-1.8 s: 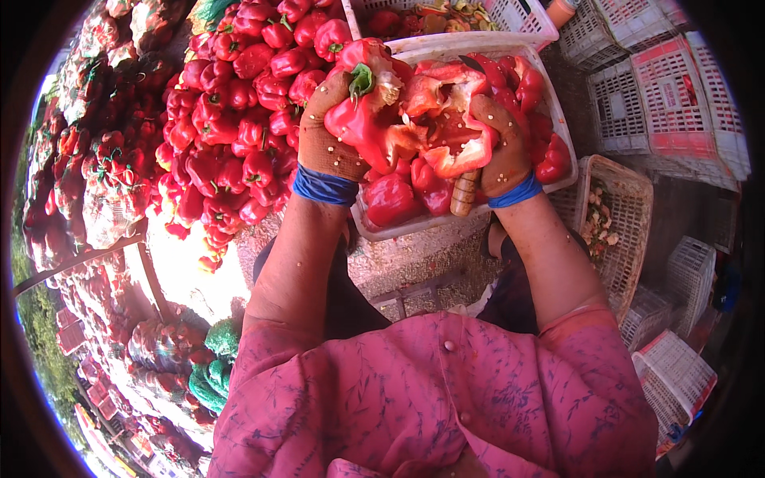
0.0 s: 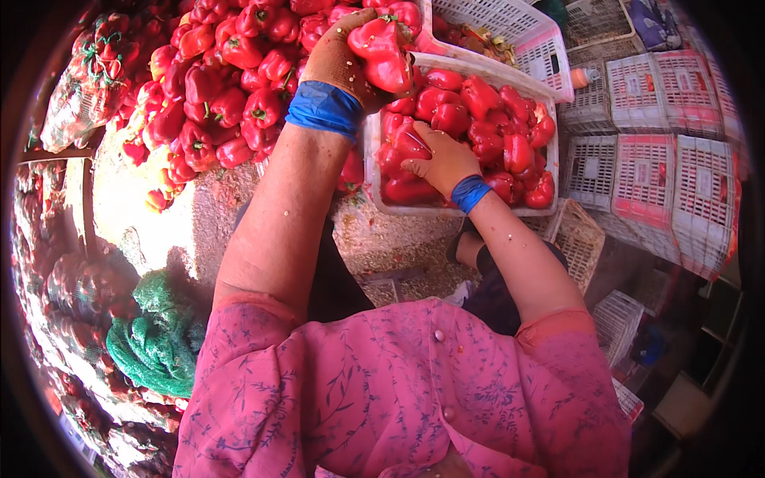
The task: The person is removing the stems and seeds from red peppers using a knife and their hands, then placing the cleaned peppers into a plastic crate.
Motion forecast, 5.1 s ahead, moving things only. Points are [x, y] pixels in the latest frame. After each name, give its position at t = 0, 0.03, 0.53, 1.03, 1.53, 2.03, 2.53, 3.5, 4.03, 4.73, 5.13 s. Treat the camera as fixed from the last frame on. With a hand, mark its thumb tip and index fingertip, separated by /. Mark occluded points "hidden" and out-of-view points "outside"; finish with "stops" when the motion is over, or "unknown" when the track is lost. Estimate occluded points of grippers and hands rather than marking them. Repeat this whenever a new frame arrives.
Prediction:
curved knife with wooden handle: hidden hidden [404, 147] [394, 149] [429, 191] [527, 168] [512, 158] [564, 204] [592, 280] [569, 232] [578, 205]
red bell pepper: [382, 54] [382, 55] [378, 52] [386, 55] [401, 64] [481, 81] [492, 114] [467, 100] [414, 86] [415, 83] [414, 79]
red pepper piece: [411, 141] [410, 140] [397, 135] [398, 135] [402, 144] hidden hidden hidden hidden hidden hidden
left hand: [362, 20]/[381, 18] [362, 19]/[381, 19] [349, 14]/[377, 13] [366, 12]/[402, 9] [384, 21]/[402, 26] [491, 76]/[483, 50] [508, 122]/[489, 92] [489, 98]/[493, 96] [408, 63]/[372, 53] [450, 99]/[444, 70] [459, 97]/[447, 70]
right hand: [409, 164]/[415, 126] [405, 163]/[418, 121] [388, 164]/[414, 127] [380, 163]/[400, 135] [411, 199]/[422, 179] [525, 130]/[509, 130] [505, 115]/[494, 129] [572, 176]/[564, 167] [607, 273]/[603, 266] [593, 202]/[587, 187] [595, 184]/[585, 163]

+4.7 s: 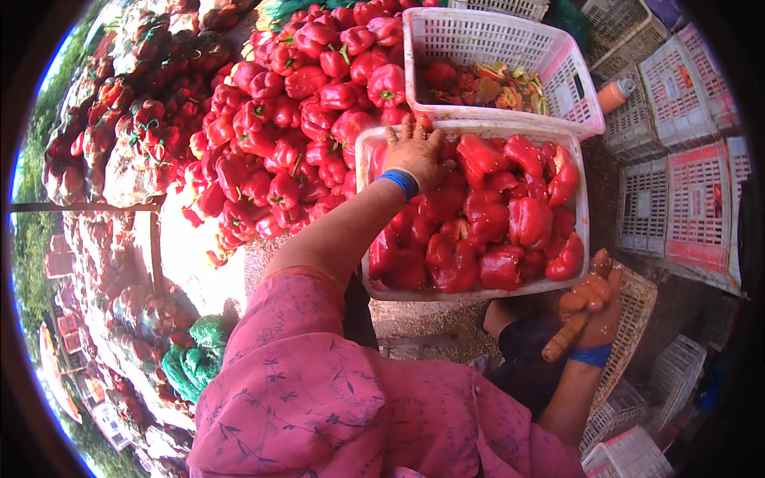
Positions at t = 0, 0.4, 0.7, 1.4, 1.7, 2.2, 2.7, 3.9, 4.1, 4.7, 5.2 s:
curved knife with wooden handle: [582, 313] [595, 279] [560, 262] [535, 250] [460, 209] [476, 208] [473, 226] [545, 205] [528, 244] [537, 227] [614, 229]
red bell pepper: [412, 153] [410, 149] [386, 168] [386, 168] [386, 168] hidden hidden hidden hidden hidden hidden
red bell pepper: [231, 174] [231, 174] [231, 174] [240, 176] [266, 162] [412, 167] [408, 133] [461, 195] [454, 166] [475, 185] [464, 150]
pepper core with long green stem: hidden hidden hidden hidden hidden hidden hidden [490, 207] [462, 169] [501, 217] [594, 199]
left hand: [448, 165]/[438, 132] [455, 162]/[442, 131] [371, 129]/[344, 101] [238, 174]/[229, 179] [260, 156]/[250, 141] [438, 187]/[398, 132] [376, 112]/[392, 101] [441, 150]/[468, 155] [424, 134]/[442, 143] [487, 202]/[476, 175] [465, 161]/[447, 132]
right hand: [620, 269]/[606, 254] [619, 247]/[602, 223] [572, 237]/[558, 225] [543, 217]/[536, 219] [445, 228]/[444, 204] [463, 219]/[465, 218] [472, 231]/[473, 235] [527, 188]/[518, 179] [484, 238]/[527, 177] [543, 191]/[512, 203] [634, 200]/[607, 191]

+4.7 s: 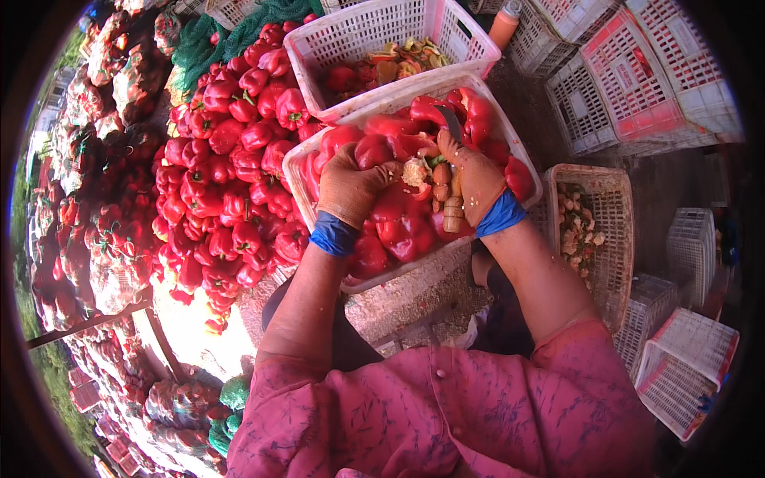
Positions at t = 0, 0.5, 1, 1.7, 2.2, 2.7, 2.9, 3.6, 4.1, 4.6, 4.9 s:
curved knife with wooden handle: [455, 165] [533, 133] [557, 144] [554, 150] [555, 153] [559, 153] [557, 155] [571, 159] [572, 161] [595, 169] [630, 225]
red bell pepper: [385, 155] [373, 129] [448, 124] [440, 101] [453, 92] [462, 92] [469, 84] [485, 101] [487, 104] hidden hidden
pepper core with long green stem: [418, 171] [500, 116] [528, 121] [524, 131] [523, 134] [526, 134] [524, 137] [541, 139] [539, 143] [581, 138] hidden
left hand: [399, 164]/[384, 147] [368, 139]/[344, 123] [440, 145]/[444, 136] [427, 113]/[419, 100] [434, 111]/[432, 93] [452, 120]/[441, 87] [461, 104]/[448, 85] [491, 108]/[463, 79] [491, 120]/[472, 75] [506, 120]/[481, 80] [443, 106]/[421, 84]
right hand: [444, 131]/[424, 155] [537, 98]/[511, 104] [566, 109]/[538, 111] [565, 119]/[535, 122] [561, 123]/[533, 128] [566, 123]/[537, 128] [563, 125]/[535, 130] [577, 132]/[550, 135] [576, 133]/[550, 136] [616, 135]/[593, 134] [625, 208]/[627, 211]

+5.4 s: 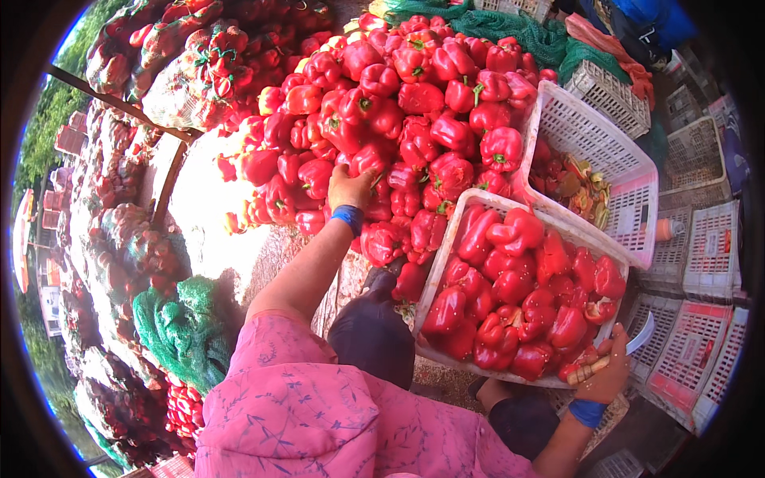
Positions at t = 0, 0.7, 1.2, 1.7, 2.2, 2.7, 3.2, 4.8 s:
curved knife with wooden handle: [614, 353] [572, 323] [533, 317] [539, 315] [571, 323] [587, 331] [589, 329] [611, 442]
red bell pepper: [368, 161] [346, 136] [505, 255] [587, 331] [593, 306] [604, 328] [592, 326] [620, 377]
left hand: [372, 171]/[346, 167] [335, 141]/[337, 135] [473, 239]/[476, 198] [540, 298]/[552, 271] [547, 265]/[560, 225] [555, 329]/[573, 282] [558, 317]/[580, 276] [602, 358]/[620, 330]
right hand: [622, 334]/[611, 332] [574, 305]/[565, 318] [522, 316]/[521, 305] [532, 319]/[531, 321] [558, 311]/[559, 301] [567, 323]/[571, 301] [588, 312]/[577, 300] [611, 433]/[614, 422]

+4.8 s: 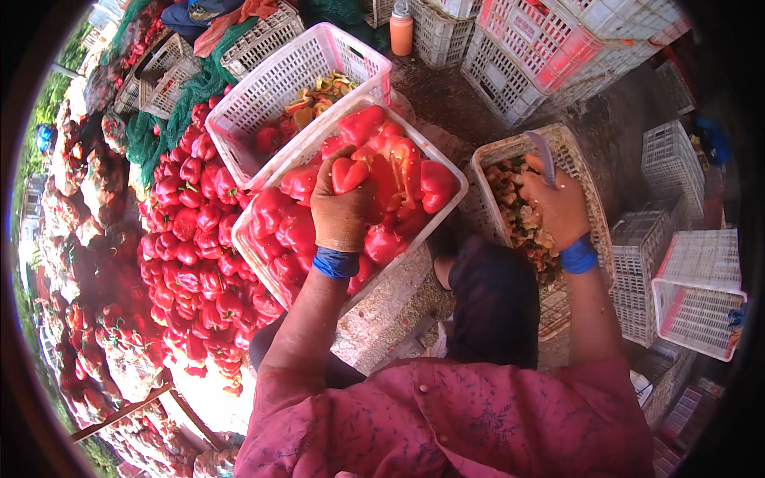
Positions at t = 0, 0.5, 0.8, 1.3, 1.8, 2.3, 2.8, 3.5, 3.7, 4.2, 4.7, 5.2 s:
curved knife with wooden handle: [550, 179] [462, 158] [448, 168] [342, 166] [317, 164] [362, 174] [381, 185] [364, 210] [346, 218] [314, 260] [326, 210] [312, 257]
red bell pepper: [373, 177] [421, 190] [447, 289] [270, 248] [244, 251] [298, 256] [297, 262] [297, 262] [297, 262] hidden hidden hidden
red bell pepper: hidden hidden hidden hidden hidden hidden [212, 321] [225, 306] [216, 300] [240, 256] [242, 252] [226, 242]
red pepper piece: hidden [437, 168] [414, 170] [324, 156] stops
left hand: [374, 182]/[356, 151] [425, 214]/[423, 183] [436, 278]/[460, 256] [274, 242]/[262, 230] [246, 246]/[237, 235] [330, 244]/[288, 227] [279, 239]/[259, 225] [240, 308]/[219, 298] [222, 297]/[212, 294] [247, 245]/[242, 208] [271, 241]/[233, 215] [261, 224]/[230, 214]
right hand: [526, 179]/[528, 165] [433, 154]/[433, 171] [429, 144]/[418, 167] [343, 161]/[339, 153] [322, 167]/[323, 159] [327, 174]/[324, 160] [366, 163]/[353, 163] [343, 184]/[340, 178] [324, 208]/[328, 200] [298, 201]/[276, 237] [302, 207]/[309, 219] [304, 264]/[314, 267]

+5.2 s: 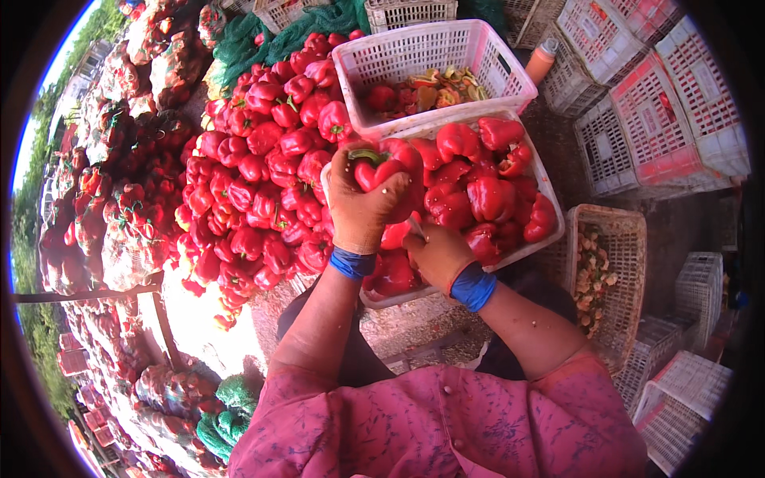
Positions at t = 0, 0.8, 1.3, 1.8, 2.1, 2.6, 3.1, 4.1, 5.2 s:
curved knife with wooden handle: [418, 232] [477, 199] [478, 204] [493, 215] [483, 220] [550, 158] [519, 188] [486, 213] [561, 169]
red bell pepper: [390, 177] [431, 204] [446, 188] [447, 207] [444, 206] [371, 172] [396, 171] [454, 213] [453, 195]
red pepper piece: hidden hidden hidden hidden [464, 232] [533, 152] [517, 187] [530, 182] [530, 182]
left hand: [406, 177]/[371, 149] [437, 207]/[429, 178] [459, 213]/[424, 168] [451, 241]/[440, 179] [452, 230]/[435, 174] [372, 159]/[359, 149] [394, 165]/[385, 153] [478, 246]/[454, 180] [465, 206]/[426, 167]
right hand: [409, 235]/[414, 243] [445, 207]/[442, 171] [456, 183]/[447, 170] [469, 204]/[450, 208] [465, 193]/[450, 210] [521, 164]/[539, 156] [518, 201]/[521, 176] [466, 194]/[459, 197] [549, 174]/[550, 166]

